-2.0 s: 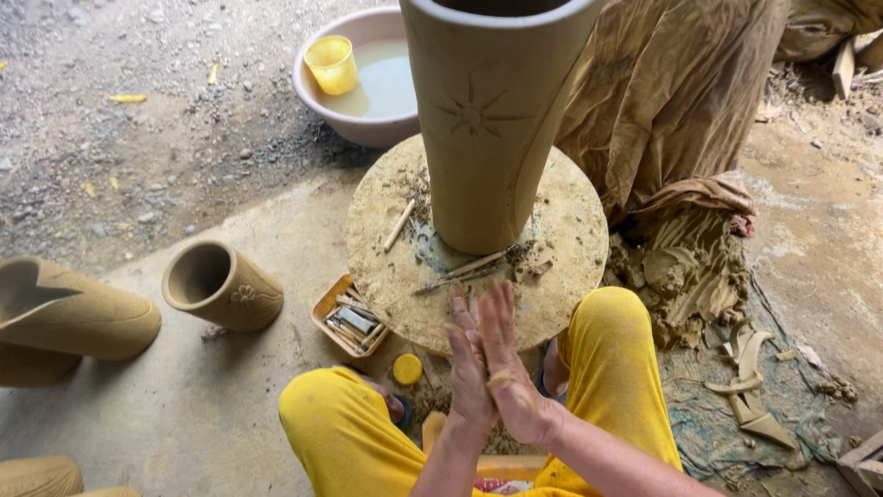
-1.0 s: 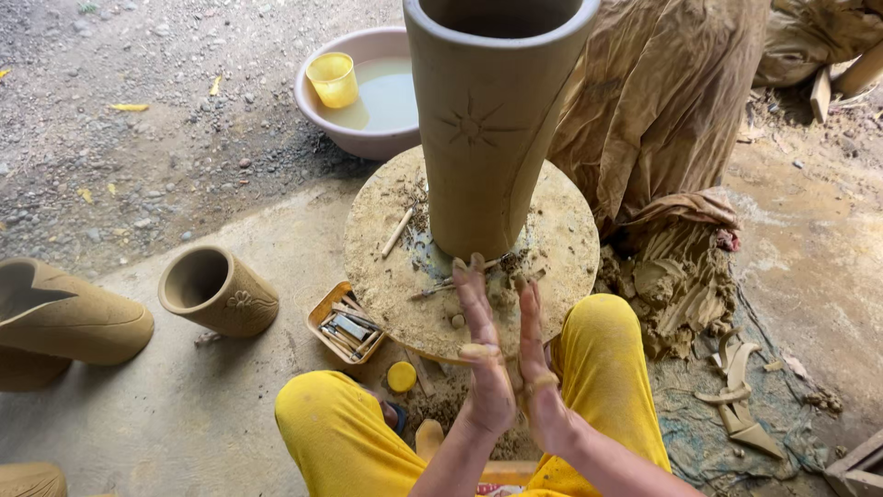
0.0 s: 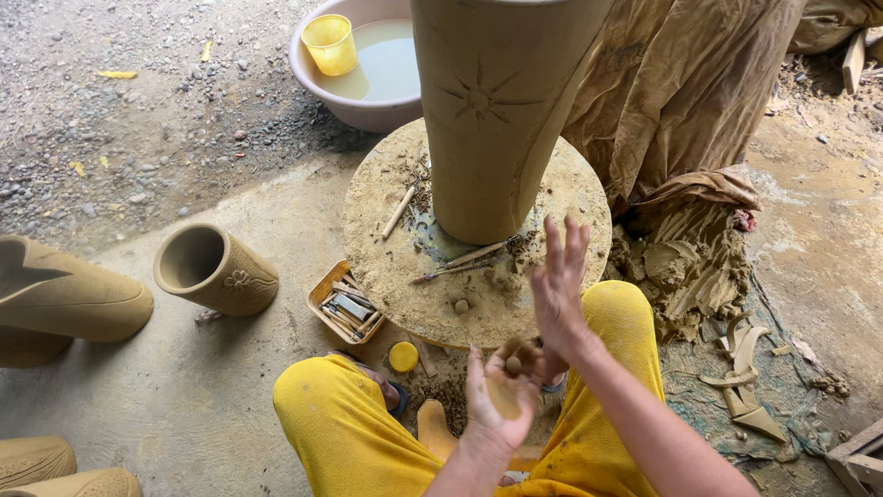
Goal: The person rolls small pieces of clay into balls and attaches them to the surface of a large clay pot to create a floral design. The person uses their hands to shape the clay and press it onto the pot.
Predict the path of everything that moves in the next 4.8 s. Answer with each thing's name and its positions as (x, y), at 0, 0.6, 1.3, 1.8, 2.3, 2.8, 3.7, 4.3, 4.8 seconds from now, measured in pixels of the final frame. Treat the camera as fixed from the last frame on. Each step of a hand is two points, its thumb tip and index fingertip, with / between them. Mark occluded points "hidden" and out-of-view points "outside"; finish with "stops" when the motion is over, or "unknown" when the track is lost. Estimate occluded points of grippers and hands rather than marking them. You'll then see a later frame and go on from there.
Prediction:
small clay ball: (513, 366) (444, 309) stops
small clay ball: (505, 280) (505, 280) (499, 290) (499, 297) (505, 306) (476, 314) hidden hidden hidden
left hand: (474, 341)/(518, 335) (459, 319)/(419, 281) (492, 297)/(487, 285) (511, 308)/(492, 280) (505, 319)/(502, 293) (471, 320)/(471, 304) (471, 320)/(497, 284) (490, 358)/(496, 279) (489, 320)/(478, 247)
right hand: (535, 266)/(553, 211) (538, 301)/(514, 260) (497, 290)/(499, 285) (507, 291)/(493, 277) (500, 300)/(499, 288) (510, 268)/(503, 262) (497, 341)/(501, 285) (564, 356)/(556, 270) (573, 344)/(557, 265)

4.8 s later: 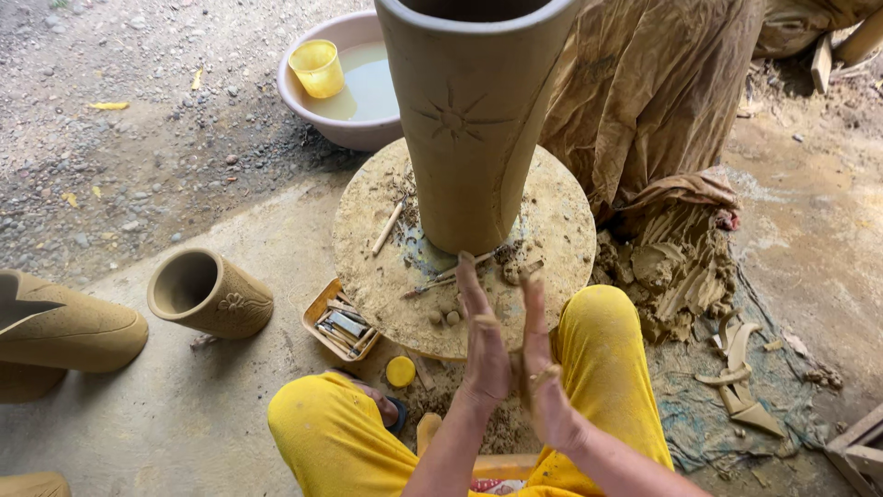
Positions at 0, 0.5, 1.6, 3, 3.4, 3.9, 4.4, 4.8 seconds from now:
small clay ball: (512, 275) (512, 275) (528, 283) (467, 350) (454, 384) (448, 405) (486, 393) (486, 365)
left hand: (483, 331)/(469, 260) (505, 352)/(486, 275) (441, 292)/(402, 280) (469, 351)/(467, 336) (452, 376)/(452, 368) (438, 395)/(446, 391) (483, 397)/(479, 383) (488, 375)/(485, 357)
right hand: (564, 351)/(547, 274) (589, 346)/(554, 270) (517, 279)/(508, 262) (645, 323)/(652, 304) (672, 298)/(670, 271) (670, 267)/(666, 257) (699, 304)/(707, 299) (516, 377)/(503, 363)

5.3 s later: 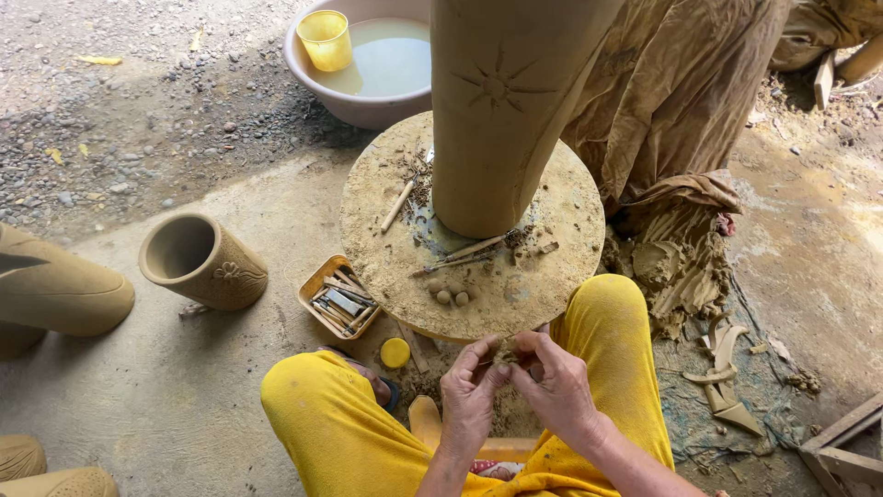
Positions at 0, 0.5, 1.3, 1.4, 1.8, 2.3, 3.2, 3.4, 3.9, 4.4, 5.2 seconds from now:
small clay ball: (505, 355) (502, 356) (462, 345) (459, 346) (467, 362) hidden hidden (554, 377) (517, 368) (498, 364) (474, 306)
small clay ball: hidden hidden (546, 284) (543, 276) (524, 285) stops
left hand: (509, 367)/(500, 338) (491, 357)/(493, 339) (466, 351)/(454, 332) (465, 351)/(452, 332) (455, 349)/(445, 319) (494, 349)/(503, 293) (506, 350)/(499, 276) (519, 358)/(502, 282) (546, 349)/(518, 275) (484, 342)/(496, 334) (453, 301)/(408, 280)
right hand: (513, 366)/(516, 339) (515, 371)/(512, 346) (530, 295)/(537, 293) (522, 291)/(530, 280) (504, 279)/(516, 256) (543, 308)/(548, 267) (582, 364)/(561, 283) (631, 382)/(608, 284) (589, 356)/(576, 278) (537, 267)/(540, 225) (540, 294)/(515, 275)

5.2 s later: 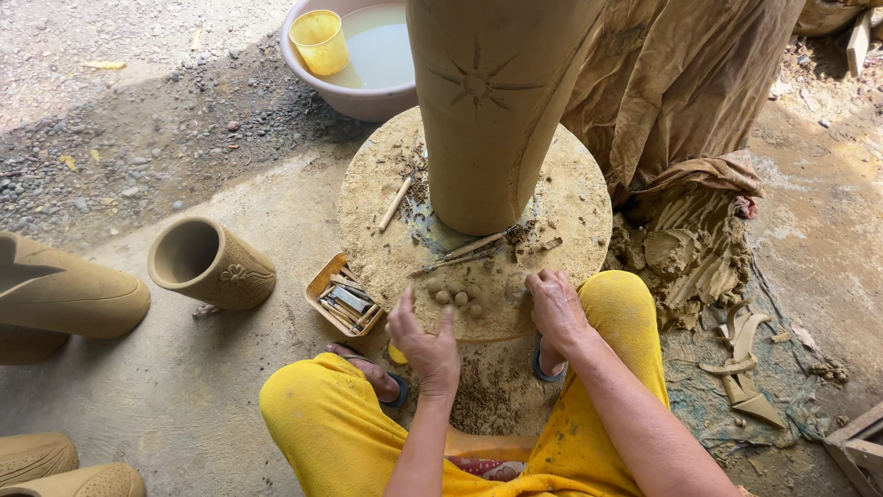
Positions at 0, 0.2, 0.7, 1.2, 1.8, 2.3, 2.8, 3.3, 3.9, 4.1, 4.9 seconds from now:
small clay ball: (531, 287) (525, 296) (495, 364) (484, 406) (486, 410) (501, 400) (491, 362) (507, 372) hidden hidden (589, 419)
left hand: (456, 301)/(409, 282) (451, 331)/(446, 315) (483, 359)/(484, 347) (491, 416)/(478, 391) (496, 420)/(485, 403) (499, 403)/(493, 387) (483, 369)/(496, 355) (495, 359)/(501, 338) (529, 374)/(537, 326) (491, 357)/(516, 310) (571, 412)/(555, 311)
right hand: (546, 290)/(520, 271) (514, 302)/(516, 279) (648, 278)/(656, 260) (677, 285)/(685, 248) (667, 277)/(676, 266) (697, 286)/(702, 296) (495, 372)/(501, 365) (549, 343)/(546, 308) (550, 368)/(545, 297) (573, 434)/(556, 343) (650, 423)/(643, 320)

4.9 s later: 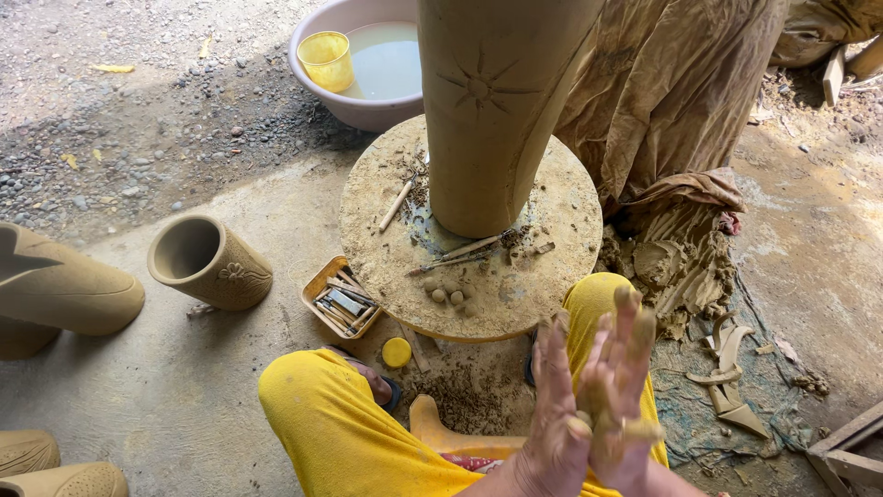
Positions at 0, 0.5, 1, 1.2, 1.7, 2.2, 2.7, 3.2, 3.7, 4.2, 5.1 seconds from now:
small clay ball: (584, 420) (553, 409) (552, 398) (556, 392) (524, 393) (505, 394) (497, 344) (490, 293) stops
left hand: (566, 414)/(551, 316) (507, 390)/(507, 305) (521, 359)/(508, 278) (536, 382)/(518, 309) (513, 360)/(513, 297) (483, 363)/(502, 362) (500, 310)/(481, 261) (474, 358)/(470, 331) (447, 383)/(440, 361) (454, 384)/(445, 360) (489, 348)/(518, 306)
right hand: (643, 426)/(636, 327) (606, 411)/(592, 321) (605, 415)/(578, 318) (591, 381)/(578, 301) (565, 399)/(560, 313) (589, 298)/(603, 242) (662, 285)/(684, 265) (668, 292)/(678, 264) (677, 287)/(656, 270) (674, 318)/(677, 320) (532, 360)/(565, 294)

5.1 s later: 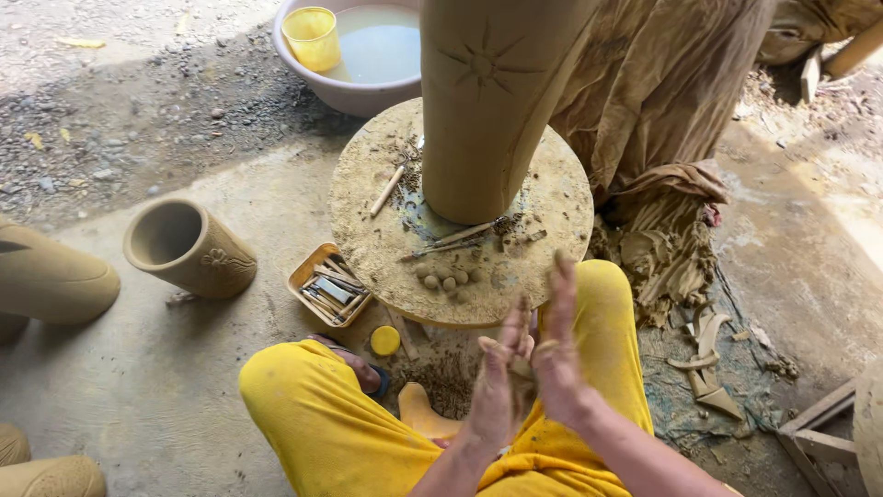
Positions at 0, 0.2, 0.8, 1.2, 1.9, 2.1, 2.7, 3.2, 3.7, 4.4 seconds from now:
small clay ball: (521, 367) (522, 379) (534, 378) (544, 377) (488, 335) (501, 339) (526, 331) (528, 336) stops
left hand: (479, 336)/(508, 294) (500, 356)/(489, 279) (513, 382)/(504, 285) (597, 335)/(522, 266) (440, 308)/(491, 273) (447, 306)/(506, 278) (518, 339)/(490, 291) (519, 348)/(482, 292) (527, 355)/(481, 292) (532, 355)/(474, 281)
right hand: (523, 348)/(557, 282) (560, 370)/(552, 283) (571, 381)/(573, 290) (615, 394)/(606, 281) (552, 315)/(555, 257) (507, 357)/(509, 323) (535, 356)/(546, 300) (534, 351)/(542, 316) (539, 352)/(544, 320) (535, 355)/(537, 323)

